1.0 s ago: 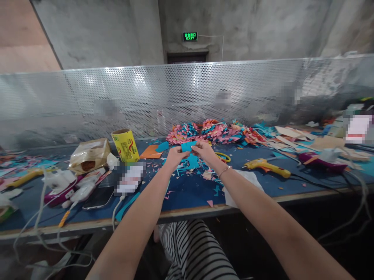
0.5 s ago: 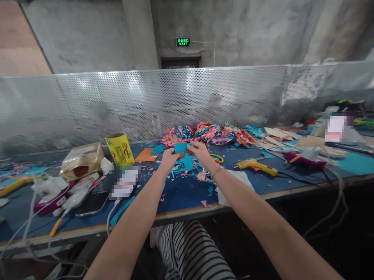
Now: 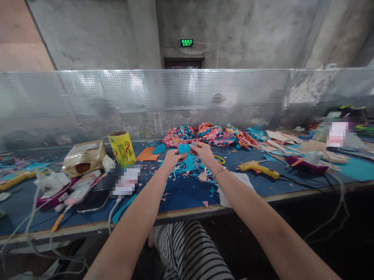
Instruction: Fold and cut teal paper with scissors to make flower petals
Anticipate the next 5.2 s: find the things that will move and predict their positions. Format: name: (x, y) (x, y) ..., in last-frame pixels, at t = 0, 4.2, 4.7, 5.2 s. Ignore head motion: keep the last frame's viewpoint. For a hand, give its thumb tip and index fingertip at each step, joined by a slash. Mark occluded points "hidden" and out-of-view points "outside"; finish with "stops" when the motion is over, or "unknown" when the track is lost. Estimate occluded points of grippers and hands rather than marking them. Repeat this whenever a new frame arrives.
folded teal paper: (184, 149) (177, 147) (175, 146) (167, 142)
scissors with red and yellow handles: (215, 159) (196, 145) hidden hidden
left hand: (189, 154)/(186, 154) (185, 149)/(180, 149) (185, 148)/(180, 151) (176, 142)/(173, 147)
right hand: (190, 145)/(194, 149) (184, 150)/(192, 149) unknown

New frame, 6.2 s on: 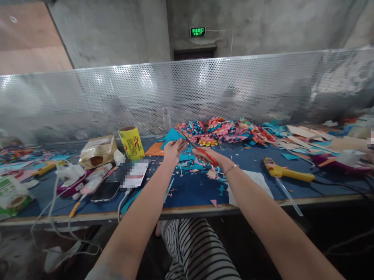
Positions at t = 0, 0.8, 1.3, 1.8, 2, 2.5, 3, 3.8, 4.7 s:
folded teal paper: (173, 136) (172, 136) (172, 137) (174, 138) (175, 137) (175, 138) (177, 139) (181, 137) (183, 136)

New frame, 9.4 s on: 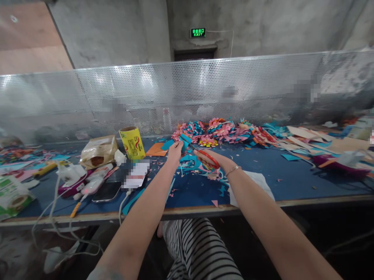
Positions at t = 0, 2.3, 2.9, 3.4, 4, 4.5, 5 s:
folded teal paper: (185, 141) (188, 147) (194, 151) (191, 147) (193, 149) (192, 147) (193, 146)
scissors with red and yellow handles: (199, 152) (205, 159) (207, 163) stops
left hand: (185, 140)/(184, 145) (190, 144)/(188, 145) (196, 153)/(194, 155) (190, 147)/(188, 149) (195, 147)/(194, 150) (193, 152)/(194, 148) (195, 150)/(193, 147)
right hand: (193, 153)/(201, 161) (204, 157)/(207, 158) (194, 148)/(199, 152) (192, 151)/(194, 152) (192, 152)/(197, 154) (193, 151)/(196, 150) (194, 150)/(195, 148)

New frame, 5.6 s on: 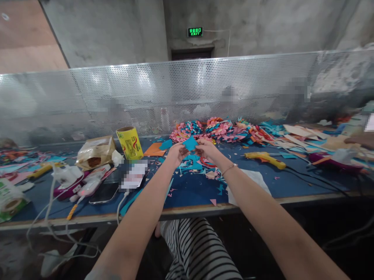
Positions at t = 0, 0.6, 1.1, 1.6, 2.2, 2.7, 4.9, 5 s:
folded teal paper: (191, 144) (191, 144) (188, 145) (191, 146) (182, 144) (179, 144) stops
scissors with red and yellow handles: (205, 162) (205, 162) (205, 162) (205, 162) (204, 158) (205, 153) (193, 150) (192, 150)
left hand: (187, 146)/(185, 143) (188, 142)/(187, 146) (190, 144)/(187, 147) (192, 149)/(190, 149) (185, 144)/(181, 144) (179, 142)/(177, 142) (181, 140)/(176, 143) (181, 140)/(176, 143)
right hand: (195, 148)/(194, 145) (193, 150)/(196, 150) (193, 151)/(195, 152) (193, 151)/(193, 148) (204, 161)/(208, 157) (201, 150)/(207, 147) unknown

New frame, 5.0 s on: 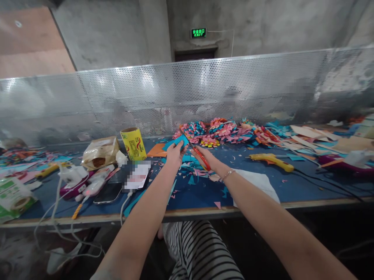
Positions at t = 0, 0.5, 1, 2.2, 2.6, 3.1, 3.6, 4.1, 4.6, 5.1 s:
folded teal paper: (181, 142) (183, 143) (181, 144) (181, 143) (186, 144) (192, 147) stops
scissors with red and yellow handles: (196, 151) (197, 151) (202, 151) (203, 150) (210, 156) (222, 158) stops
left hand: (184, 140)/(180, 144) (186, 141)/(182, 144) (183, 143)/(177, 143) (183, 142)/(178, 142) (186, 144)/(181, 144) (194, 147)/(188, 148) (194, 148)/(191, 145) (188, 149)/(190, 146) (199, 150)/(194, 149) (200, 151)/(195, 151)
right hand: (189, 151)/(193, 154) (192, 149)/(192, 152) (194, 150)/(195, 149) (204, 154)/(207, 148) (205, 148)/(205, 143) (194, 152)/(198, 151) (197, 149)/(197, 146) (200, 145)/(197, 145) (202, 145)/(197, 141) (197, 147)/(197, 142)

